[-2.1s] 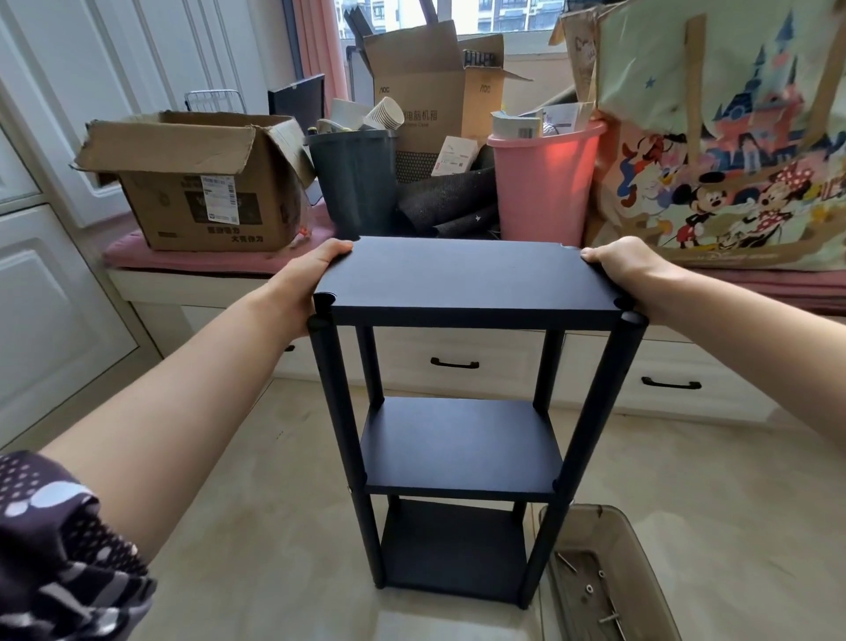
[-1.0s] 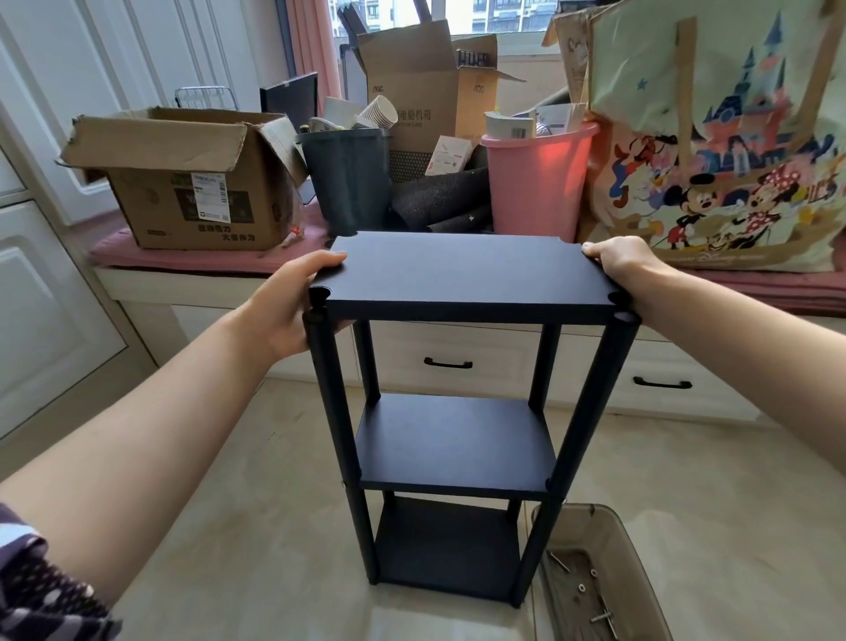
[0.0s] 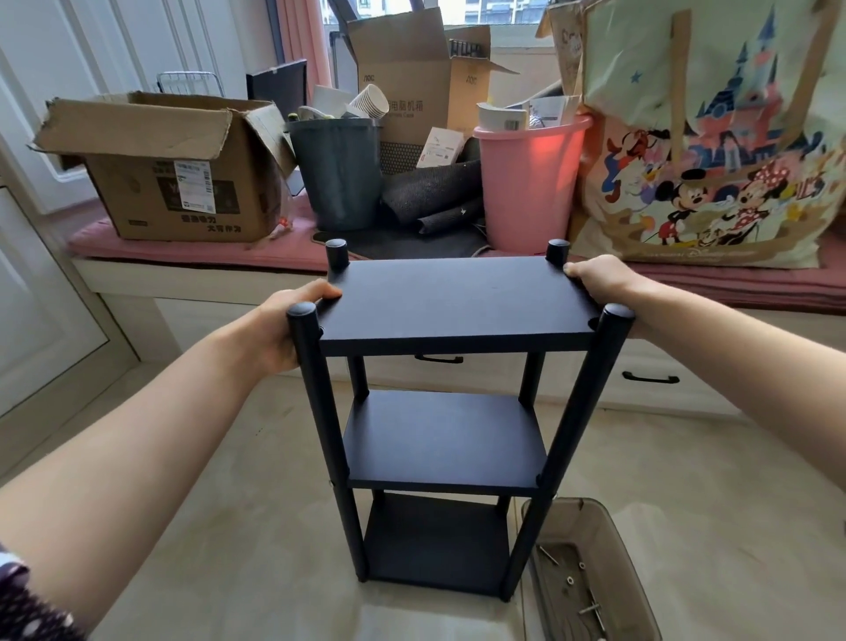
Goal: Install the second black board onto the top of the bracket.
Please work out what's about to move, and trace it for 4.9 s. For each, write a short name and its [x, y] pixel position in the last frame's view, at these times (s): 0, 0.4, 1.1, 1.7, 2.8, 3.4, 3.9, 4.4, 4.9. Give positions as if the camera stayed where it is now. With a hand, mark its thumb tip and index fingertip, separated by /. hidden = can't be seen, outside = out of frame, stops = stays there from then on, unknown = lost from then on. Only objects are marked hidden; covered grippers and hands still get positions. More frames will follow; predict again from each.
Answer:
black shelf board: [456, 300] [452, 318] [454, 324] [441, 325] [431, 366] [437, 367] [452, 342] [449, 334] [447, 332]
black four-post shelf rack: [444, 441] [444, 441] [444, 441] [439, 441] [438, 596] [446, 589] [459, 549] [458, 521] [462, 519]
left hand: [342, 294]/[349, 311] [347, 312]/[354, 326] [352, 313]/[359, 329] [342, 325]/[351, 334] [395, 421]/[407, 405] [432, 421]/[445, 404] [468, 406]/[471, 394] [487, 387]/[489, 376] [474, 385]/[474, 379]
right hand: [561, 270]/[561, 286] [557, 290]/[558, 308] [563, 287]/[561, 318] [575, 314]/[571, 319] [437, 489]/[438, 407] [476, 474]/[458, 411] [530, 419]/[503, 375] [525, 399]/[504, 369] [511, 388]/[493, 375]

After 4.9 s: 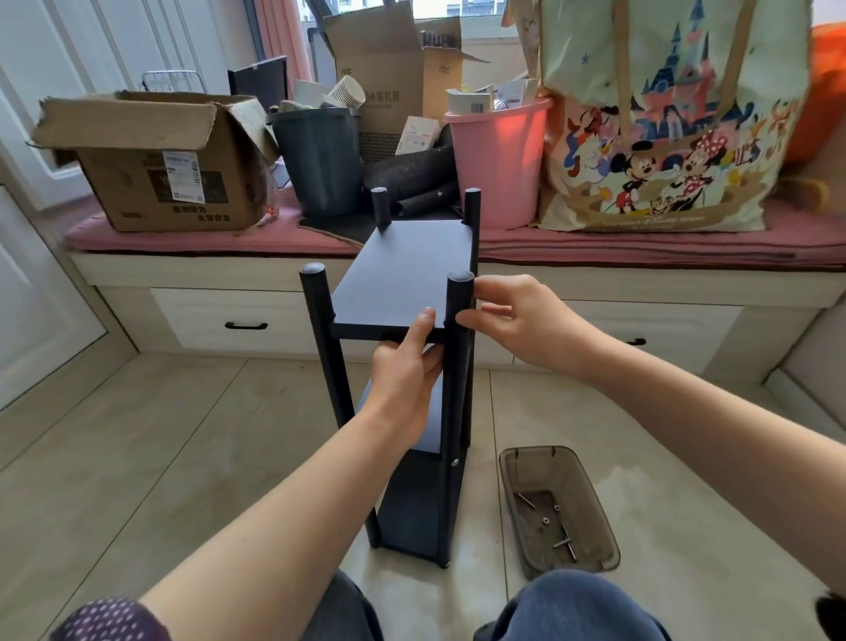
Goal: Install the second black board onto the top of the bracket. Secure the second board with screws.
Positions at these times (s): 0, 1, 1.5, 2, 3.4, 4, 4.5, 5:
black shelf board: [408, 275] [420, 286] [420, 289] [429, 297] [411, 280] [401, 278] stops
translucent plastic container: [556, 511] [561, 507] [514, 532] [503, 537] stops
silver screw: hidden hidden hidden hidden [474, 450] [482, 338] stops
left hand: [431, 316]/[435, 317] [429, 311]/[434, 318] [430, 312]/[433, 325] [439, 321]/[462, 329] [442, 326]/[454, 330] [417, 308]/[437, 309] [414, 308]/[429, 307] [415, 307]/[427, 301]
right hand: [458, 311]/[445, 304] [508, 522]/[518, 520] [453, 547]/[463, 548] [487, 514]/[488, 518] [478, 441]/[479, 439] [473, 348]/[491, 343] [466, 354]/[482, 347] [471, 353]/[485, 349]

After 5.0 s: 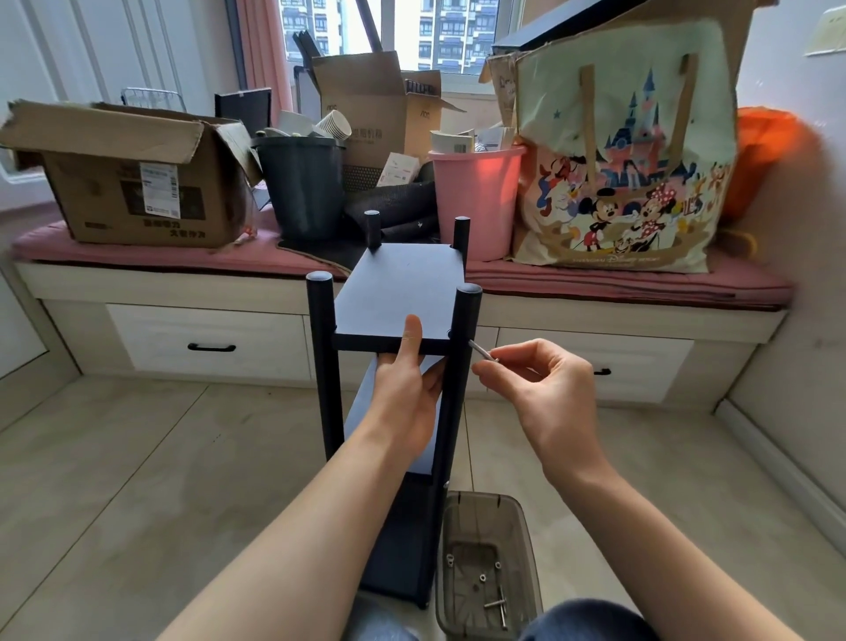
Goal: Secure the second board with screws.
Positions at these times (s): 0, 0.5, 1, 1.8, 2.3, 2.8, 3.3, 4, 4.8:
black shelf board: [403, 291] [404, 293] [400, 295] [400, 297] [408, 300] [428, 296] [428, 293] [401, 293] [395, 295]
black four-post shelf rack: [423, 439] [423, 439] [423, 439] [423, 439] [421, 435] [427, 430] [424, 427] [420, 430] [393, 432]
left hand: [417, 319]/[424, 316] [426, 320]/[433, 315] [426, 319]/[429, 312] [429, 321]/[435, 314] [419, 317]/[418, 311] [422, 305]/[418, 308] [428, 308]/[420, 307] [400, 309]/[396, 311] [289, 279]/[309, 320]
right hand: [475, 364]/[489, 360] [469, 350]/[480, 344] [469, 351]/[478, 344] [462, 346]/[485, 346] [468, 323]/[471, 318] [491, 328]/[487, 321] [490, 331]/[484, 321] [464, 334]/[461, 313] [453, 326]/[444, 319]

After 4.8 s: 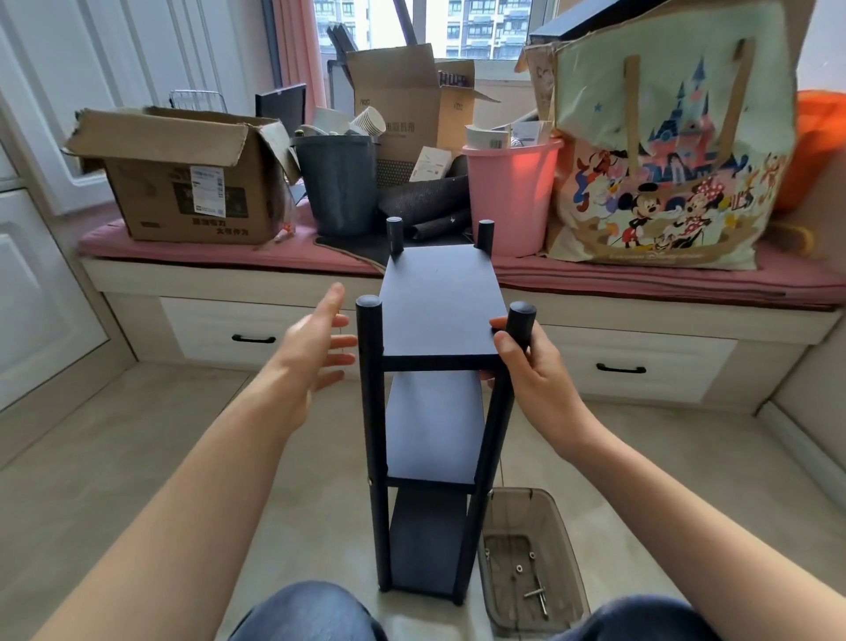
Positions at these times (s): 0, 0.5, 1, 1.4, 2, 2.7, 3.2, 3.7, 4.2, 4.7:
left hand: [343, 288]/[358, 323] [389, 291]/[396, 325] [414, 309]/[407, 312] [405, 327]/[402, 316] [393, 320]/[376, 331] [489, 340]/[500, 344] [482, 334]/[489, 335] stops
right hand: [496, 332]/[487, 326] [493, 331]/[490, 330] [495, 331]/[491, 328] [495, 334]/[492, 324] [495, 333]/[490, 327] [503, 340]/[502, 329] [514, 362]/[514, 337] [517, 361]/[520, 344] [517, 360]/[521, 357] [515, 360]/[520, 360]

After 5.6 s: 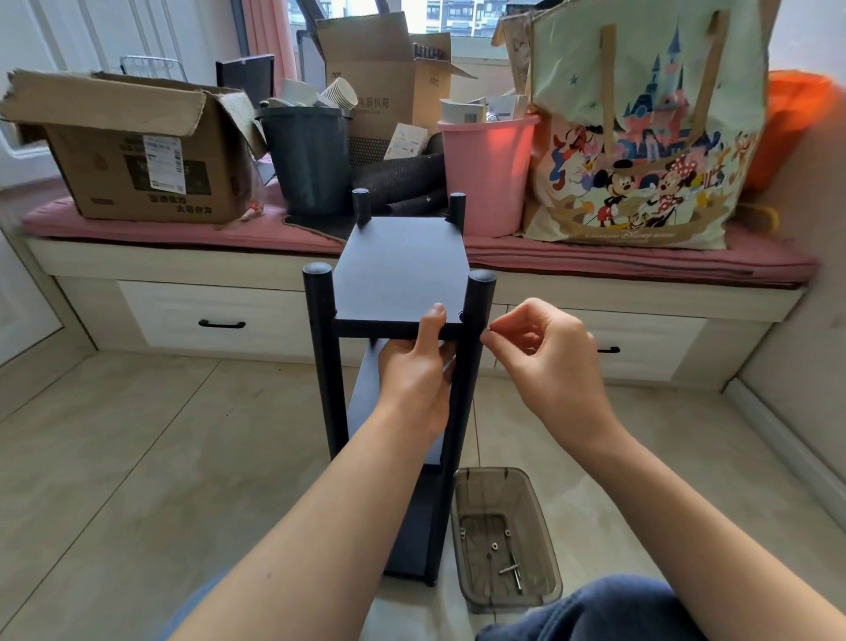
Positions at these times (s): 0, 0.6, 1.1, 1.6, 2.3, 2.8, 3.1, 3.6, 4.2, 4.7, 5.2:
left hand: [442, 307]/[448, 308] [440, 308]/[438, 307] [438, 306]/[434, 307] [440, 310]/[440, 310] [433, 308]/[438, 305] [432, 305]/[429, 309] [435, 306]/[429, 310] [434, 308]/[433, 313] [433, 306]/[425, 305] [433, 307]/[428, 310] [434, 308]/[434, 313]

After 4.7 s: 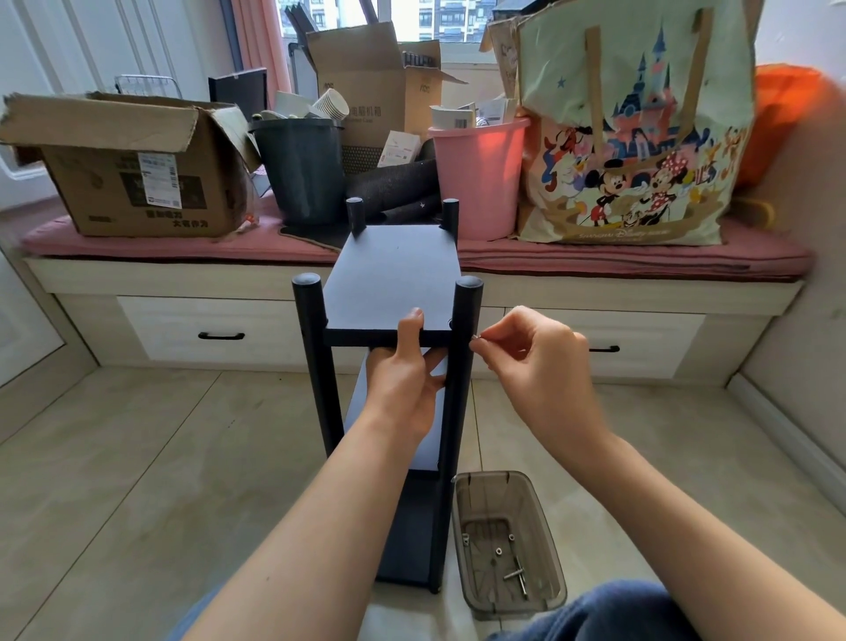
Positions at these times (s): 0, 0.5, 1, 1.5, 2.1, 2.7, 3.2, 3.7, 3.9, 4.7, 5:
black shelf board: [394, 279] [394, 279] [395, 279] [395, 279] [395, 277] [395, 279] [394, 278] [396, 278] [395, 278] [349, 275] [349, 275]
silver screw: [476, 338] [476, 338] [477, 337] [477, 337] [478, 336] [480, 336] [481, 333] hidden hidden hidden [380, 353]
left hand: [422, 314]/[420, 316] [424, 315]/[425, 320] [425, 314]/[422, 319] [425, 315]/[429, 320] [425, 312]/[424, 310] [427, 313]/[434, 312] [427, 306]/[438, 310] [433, 308]/[443, 307] [430, 307]/[442, 308] [321, 337]/[314, 354] [388, 356]/[359, 296]
right hand: [472, 340]/[484, 344] [469, 337]/[483, 345] [473, 339]/[487, 343] [475, 338]/[486, 344] [479, 338]/[486, 344] [478, 339]/[487, 346] [476, 335]/[481, 339] [475, 331]/[484, 334] [476, 336]/[488, 328] [392, 361]/[385, 314] [377, 350]/[370, 313]

